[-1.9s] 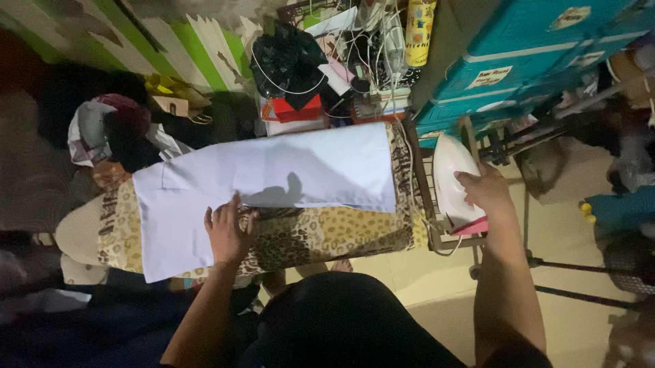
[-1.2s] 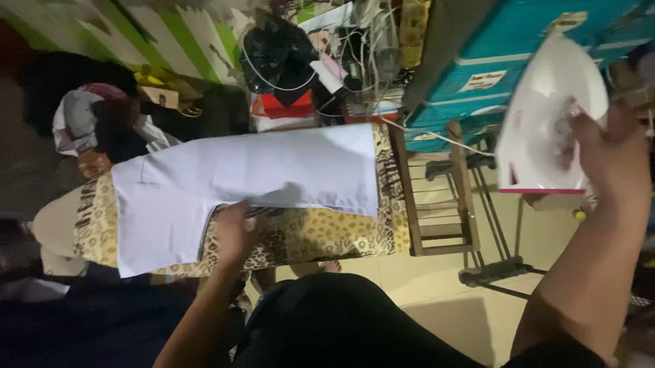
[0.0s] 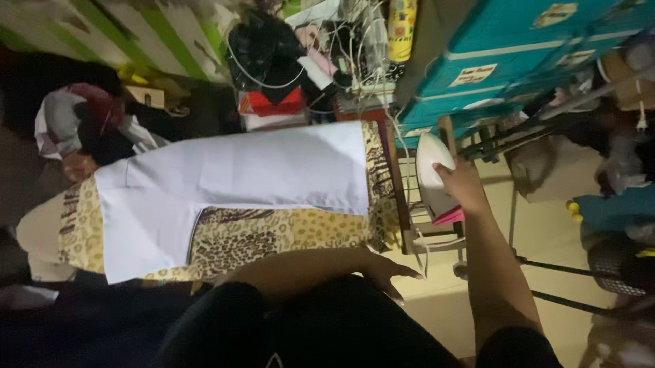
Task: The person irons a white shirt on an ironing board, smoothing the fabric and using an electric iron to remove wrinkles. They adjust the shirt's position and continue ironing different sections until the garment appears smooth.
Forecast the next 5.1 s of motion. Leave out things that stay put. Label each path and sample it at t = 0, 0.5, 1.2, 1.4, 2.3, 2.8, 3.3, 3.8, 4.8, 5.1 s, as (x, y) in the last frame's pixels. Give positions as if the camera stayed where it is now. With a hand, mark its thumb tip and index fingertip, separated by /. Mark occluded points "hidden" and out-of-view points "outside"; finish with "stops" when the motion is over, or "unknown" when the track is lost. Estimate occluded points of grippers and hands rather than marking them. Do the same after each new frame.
white and pink electric iron: (438, 180) (436, 187) (469, 175) (503, 153) (453, 188) (426, 175) (423, 161) stops
white shirt: (233, 174) (233, 174) (233, 174) (233, 174) (233, 174) (233, 174) (239, 175) (239, 173) (234, 168) (234, 159)
left hand: (399, 304)/(417, 278) (390, 254)/(381, 253) (436, 280)/(442, 246) (417, 294)/(424, 275) (416, 290)/(412, 260) (394, 267)/(389, 259) (122, 199)/(100, 200) (112, 183)/(111, 196) (99, 177)/(105, 185) (88, 166)/(95, 172)
right hand: (434, 167)/(447, 170) (431, 172)/(445, 168) (505, 166)/(490, 165) (542, 156)/(525, 155) (451, 173)/(464, 169) (423, 164)/(447, 152) (359, 191)/(374, 185) (363, 193)/(374, 195) (369, 180)/(370, 195) (379, 154)/(382, 168)

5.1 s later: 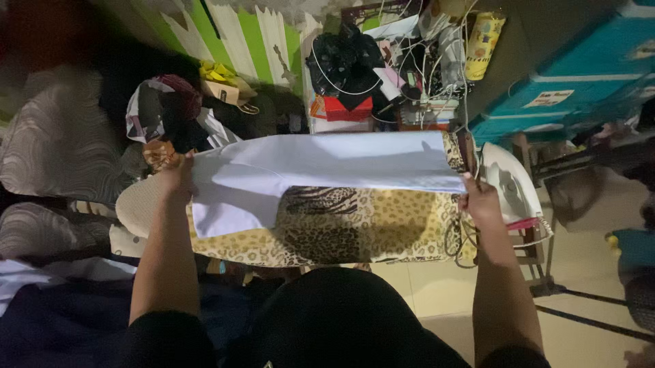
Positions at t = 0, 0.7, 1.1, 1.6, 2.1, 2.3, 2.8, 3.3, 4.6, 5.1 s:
white shirt: (322, 164) (316, 119) (313, 190) (313, 188) (313, 186) (308, 186) (316, 186) (314, 186) (320, 189) (320, 189)
left hand: (190, 153)/(192, 159) (182, 168)/(189, 173) (195, 229)/(199, 232) (198, 241)/(201, 243) (175, 154)/(178, 167) (170, 154)/(165, 147) (230, 160)/(199, 140) (272, 181)/(249, 154) (293, 214)/(288, 196) (296, 256)/(297, 243)
right hand: (465, 177)/(463, 190) (521, 105)/(507, 105) (458, 226)/(461, 225) (451, 228)/(454, 234) (439, 210)/(446, 214) (442, 208)/(448, 210) (445, 189)/(453, 186) (425, 141)/(436, 145) (413, 212)/(433, 185) (408, 225)/(427, 193)

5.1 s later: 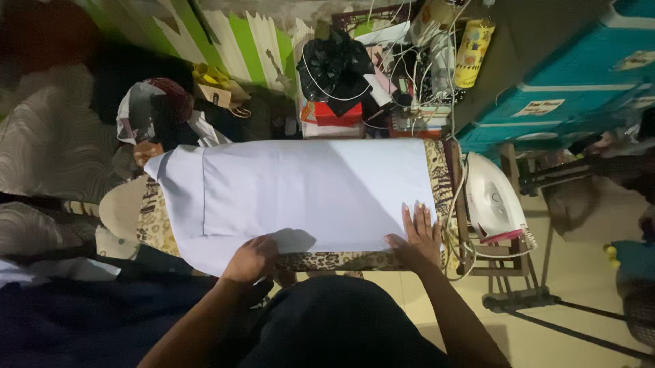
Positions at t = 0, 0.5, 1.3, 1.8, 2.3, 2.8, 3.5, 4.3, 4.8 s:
white and pink electric iron: (493, 199) (493, 199) (493, 199) (509, 212) (602, 168) (467, 217) (428, 225) (430, 213) (432, 182)
left hand: (272, 269)/(274, 256) (340, 233)/(328, 198) (431, 281)/(445, 245) (476, 286)/(473, 266) (529, 318)/(532, 314) (399, 267)/(396, 262) (384, 252)/(365, 210) stops
right hand: (386, 239)/(406, 206) (372, 238)/(390, 201) (519, 208)/(549, 198) (527, 210)/(523, 211) (649, 187)/(642, 188) (481, 218)/(482, 218) (430, 215)/(439, 215) (433, 198)/(446, 200) (434, 165)/(443, 168)

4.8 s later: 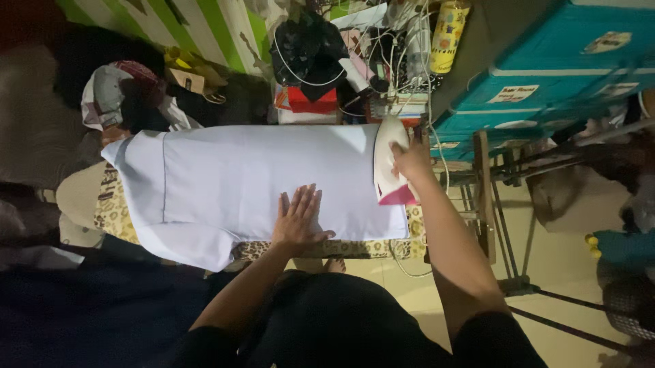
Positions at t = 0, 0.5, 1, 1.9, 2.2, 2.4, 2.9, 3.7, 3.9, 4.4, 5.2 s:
white and pink electric iron: (394, 164) (406, 215) (370, 171) (358, 223) (368, 227) (367, 226) (324, 210) (328, 229) (335, 236) (274, 200) (288, 227)
white shirt: (258, 185) (258, 185) (258, 185) (258, 185) (258, 185) (258, 185) (258, 185) (239, 174) (238, 173) stops
left hand: (335, 236)/(318, 192) (335, 235)/(319, 190) (316, 216)/(301, 183) (277, 209)/(254, 184) (278, 209)/(253, 183) (278, 209)/(253, 184) (200, 209)/(167, 196) (124, 207)/(125, 215) (122, 208)/(123, 217) stops
right hand: (392, 145)/(403, 149) (404, 209)/(416, 203) (381, 180)/(392, 182) (352, 217)/(382, 223) (363, 223)/(395, 229) (363, 223)/(393, 229) (320, 202)/(348, 201) (323, 229)/(345, 229) (329, 238)/(355, 239) (261, 194)/(279, 192) (273, 216)/(306, 224)

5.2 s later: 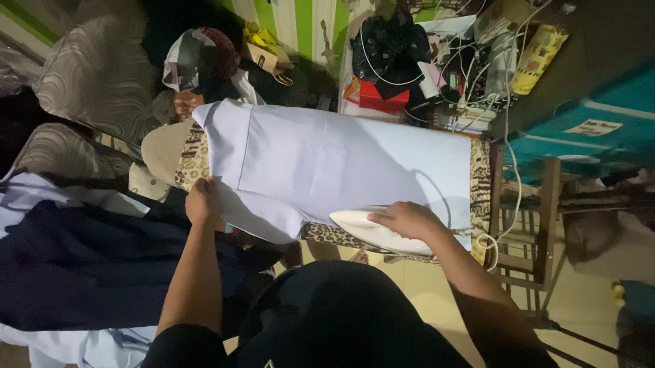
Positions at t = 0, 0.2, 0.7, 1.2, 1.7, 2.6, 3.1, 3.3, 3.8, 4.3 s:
white and pink electric iron: (379, 231) (351, 216) (355, 225) (353, 224) (346, 221) (317, 201) (289, 190) (284, 188) (263, 182) (250, 173)
white shirt: (332, 171) (332, 170) (331, 171) (330, 168) (331, 167) (328, 167) (325, 162) stops
left hand: (213, 179)/(210, 189) (212, 178)/(210, 188) (213, 178)/(211, 188) (212, 177)/(211, 186) (212, 176)/(209, 186) (211, 176)/(210, 182) (208, 173)/(208, 178) stops
right hand: (367, 218)/(392, 231) (342, 203)/(367, 217) (342, 215)/(369, 227) (340, 214)/(370, 228) (334, 210)/(361, 224) (300, 189)/(329, 201) (276, 180)/(309, 191) (269, 177)/(300, 187) (244, 170)/(278, 176) (230, 154)/(264, 165)

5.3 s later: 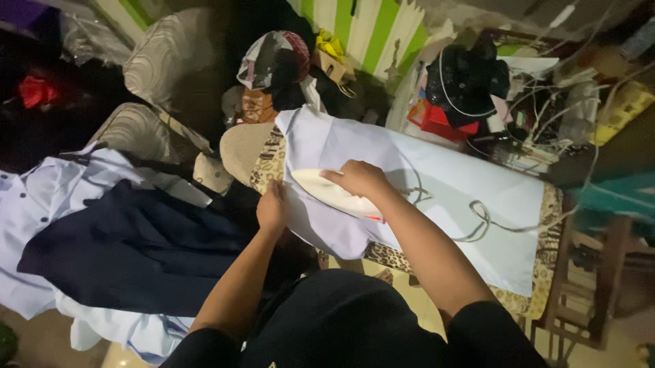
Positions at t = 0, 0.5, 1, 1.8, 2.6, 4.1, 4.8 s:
white and pink electric iron: (338, 193) (394, 222) (370, 204) (380, 185) (368, 168) (465, 236) (460, 224)
left hand: (283, 186)/(280, 186) (284, 184)/(281, 187) (330, 196)/(310, 164) (331, 196)/(311, 165) (330, 197)/(310, 164) (333, 200)/(310, 166) (392, 212)/(373, 173)
right hand: (321, 174)/(352, 192) (387, 208)/(407, 220) (358, 191)/(375, 191) (369, 168)/(390, 166) (354, 153)/(378, 157) (460, 215)/(474, 234) (465, 212)/(479, 214)

